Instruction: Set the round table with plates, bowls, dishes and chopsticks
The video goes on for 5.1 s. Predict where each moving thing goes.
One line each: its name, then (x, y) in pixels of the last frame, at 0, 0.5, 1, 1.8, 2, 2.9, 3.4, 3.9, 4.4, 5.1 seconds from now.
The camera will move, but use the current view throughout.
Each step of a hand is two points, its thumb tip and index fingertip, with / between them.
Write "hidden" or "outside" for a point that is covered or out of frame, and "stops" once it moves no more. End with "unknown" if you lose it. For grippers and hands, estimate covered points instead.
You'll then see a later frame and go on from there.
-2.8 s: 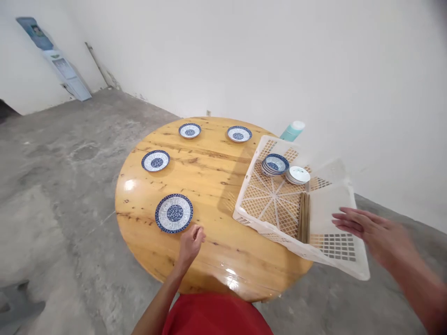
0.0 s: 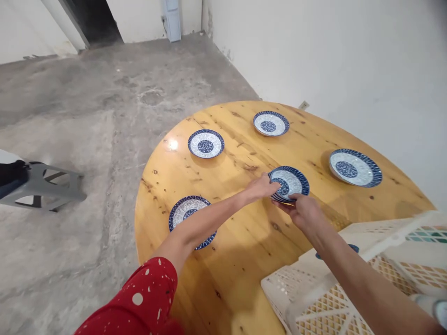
stack of blue-and-white bowls: (288, 187) (278, 180) (277, 173) (274, 171) stops
blue-and-white patterned bowl: (288, 183) (279, 177) (279, 170) stops
right hand: (286, 197)/(288, 191) (277, 190)/(280, 182) (283, 181)/(281, 182) (277, 332)/(265, 301) outside outside outside (97, 311)/(118, 302) (132, 282)/(148, 276) (200, 244)/(205, 240)

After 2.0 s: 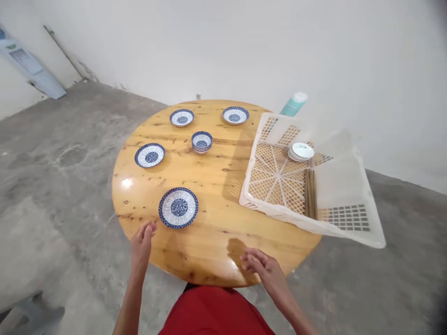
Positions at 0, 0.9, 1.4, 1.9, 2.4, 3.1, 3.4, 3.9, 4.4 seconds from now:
left hand: (151, 225)/(154, 223) (166, 328)/(173, 314) outside/(125, 328) (91, 324)/(102, 313) (112, 262)/(122, 258) (137, 185)/(143, 186) (156, 151)/(158, 157) (189, 137)/(187, 142) (196, 137)/(197, 140)
right hand: (246, 251)/(243, 250) (255, 319)/(253, 304) (211, 323)/(215, 307) (155, 334)/(170, 318) (166, 282)/(177, 274) (188, 211)/(193, 210) (198, 180)/(200, 180) (208, 149)/(206, 153) (210, 150)/(207, 153)

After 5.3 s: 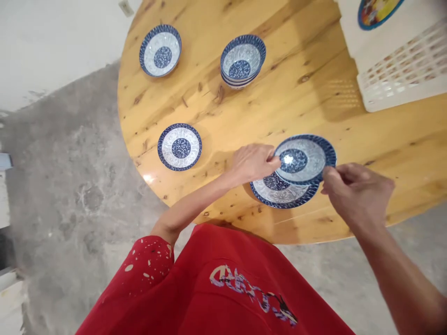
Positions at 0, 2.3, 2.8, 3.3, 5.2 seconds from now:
blue-and-white patterned bowl: (303, 159) (290, 185) stops
blue-and-white patterned bowl: (243, 59) (243, 59) (219, 84) (194, 111) (173, 159)

